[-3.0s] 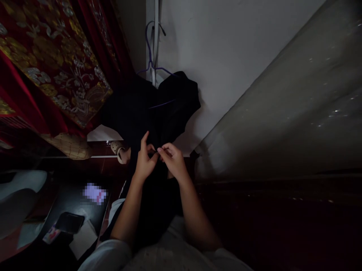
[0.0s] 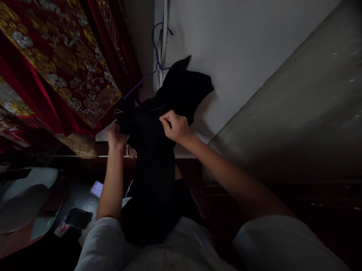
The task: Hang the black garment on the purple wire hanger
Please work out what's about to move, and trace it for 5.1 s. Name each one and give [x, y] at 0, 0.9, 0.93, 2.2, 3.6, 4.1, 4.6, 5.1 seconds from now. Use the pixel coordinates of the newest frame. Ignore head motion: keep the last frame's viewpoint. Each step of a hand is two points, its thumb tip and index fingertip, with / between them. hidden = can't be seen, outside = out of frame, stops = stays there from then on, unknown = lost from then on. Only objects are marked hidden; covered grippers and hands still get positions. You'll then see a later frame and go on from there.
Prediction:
black garment: [156, 154] [159, 171] [158, 172] [155, 161] [158, 153] [165, 141] [162, 142] [163, 143]
purple wire hanger: [158, 75] [158, 75] [158, 75] [168, 77] [168, 73] [162, 62] [155, 71] [129, 65]
right hand: [161, 119]/[160, 120] [172, 126]/[170, 119] [170, 126]/[167, 121] unknown

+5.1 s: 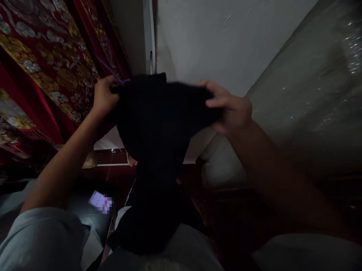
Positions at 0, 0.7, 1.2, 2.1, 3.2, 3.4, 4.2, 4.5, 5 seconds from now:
black garment: [158, 151] [141, 187] [155, 156] [152, 158] [151, 150] [155, 151] [153, 147] [157, 153] [155, 152]
purple wire hanger: [126, 83] [145, 138] [176, 79] [160, 87] stops
left hand: [121, 93]/[123, 85] [165, 129]/[163, 111] [112, 111]/[111, 99] [151, 142]/[154, 127] [162, 157]/[162, 151] [162, 157]/[165, 156] [162, 155]/[162, 159] [158, 118]/[158, 107] [150, 95]/[151, 99]
right hand: [201, 91]/[184, 93] [169, 142]/[169, 122] [195, 112]/[207, 81] [187, 121]/[187, 92] [162, 154]/[163, 150] [165, 153]/[165, 153] [171, 101]/[170, 104] [172, 100]/[172, 103] [160, 116]/[162, 118]

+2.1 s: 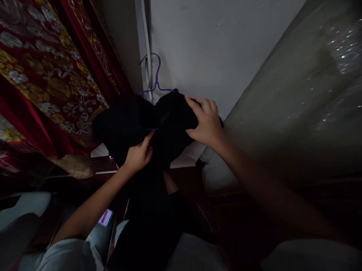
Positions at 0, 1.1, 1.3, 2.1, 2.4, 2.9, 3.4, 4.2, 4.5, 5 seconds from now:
black garment: [152, 166] [150, 158] [154, 158] [153, 155] [157, 160] [155, 161] [153, 167] [160, 193] [161, 189] [151, 175]
left hand: [150, 148]/[153, 133] [162, 164]/[161, 158] [162, 164]/[166, 163] [162, 162]/[162, 167] [156, 125]/[156, 114] [147, 102]/[148, 106] [117, 138]/[117, 144] [168, 143]/[169, 143] [162, 158]/[155, 167] [132, 154]/[127, 153]
right hand: [186, 126]/[184, 97] [162, 162]/[163, 157] [165, 160]/[165, 160] [169, 107]/[167, 109] [169, 106]/[169, 109] [158, 122]/[160, 124] [159, 145]/[159, 147] [157, 157]/[157, 148] [172, 153]/[176, 157] [165, 113]/[161, 106]

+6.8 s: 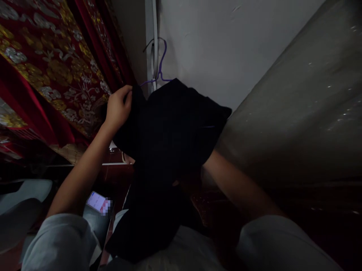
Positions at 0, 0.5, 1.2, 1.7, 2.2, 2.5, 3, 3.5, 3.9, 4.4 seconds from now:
black garment: [159, 158] [161, 157] [153, 191] [133, 176] [149, 151] [154, 156] [159, 159] [158, 150] stops
purple wire hanger: [159, 81] [164, 79] [137, 110] [111, 124] [141, 70] [159, 77] [159, 85] [158, 90] stops
left hand: [132, 93]/[135, 95] [122, 103]/[124, 102] [129, 91]/[144, 98] [113, 116]/[113, 117] [119, 114]/[119, 103] [138, 139]/[146, 125] [159, 144]/[158, 145] [161, 157]/[150, 148] [163, 160]/[160, 156] [163, 160]/[161, 157]

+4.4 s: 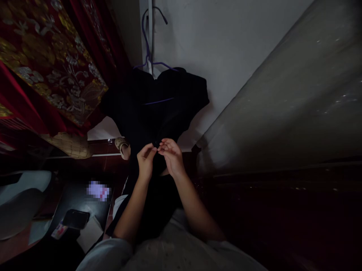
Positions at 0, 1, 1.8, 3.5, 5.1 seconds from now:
black garment: [154, 137] [151, 138] [148, 150] [152, 158] [146, 161]
left hand: [158, 148]/[156, 145] [156, 150]/[157, 151] [161, 124]/[157, 117] [124, 128]/[126, 130] [114, 123]/[111, 126]
right hand: [159, 151]/[162, 141] [160, 141]/[159, 142] [160, 80]/[161, 87] [160, 145]/[160, 146] [161, 93]/[167, 99]

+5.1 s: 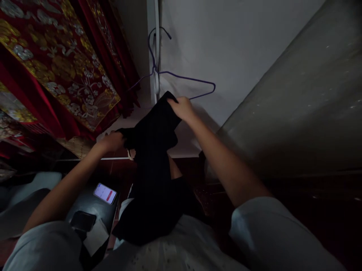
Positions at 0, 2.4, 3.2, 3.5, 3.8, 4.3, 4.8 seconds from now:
black garment: [153, 166] [160, 141] [144, 163] [156, 136] [158, 147] [157, 150] [160, 142]
purple wire hanger: [158, 81] [131, 70] [140, 100] [182, 50] [163, 64] [159, 76] [163, 76]
left hand: [123, 129]/[119, 131] [129, 77]/[132, 79] [142, 103]/[146, 83] [72, 56]/[87, 58] [155, 140]/[170, 124] [167, 153]/[159, 158] [168, 153]/[166, 140]
right hand: [168, 100]/[173, 106] outside/[204, 1] [170, 122]/[174, 98] [193, 89]/[210, 68] [188, 102]/[198, 65] [179, 125]/[185, 89] [168, 151]/[171, 145]

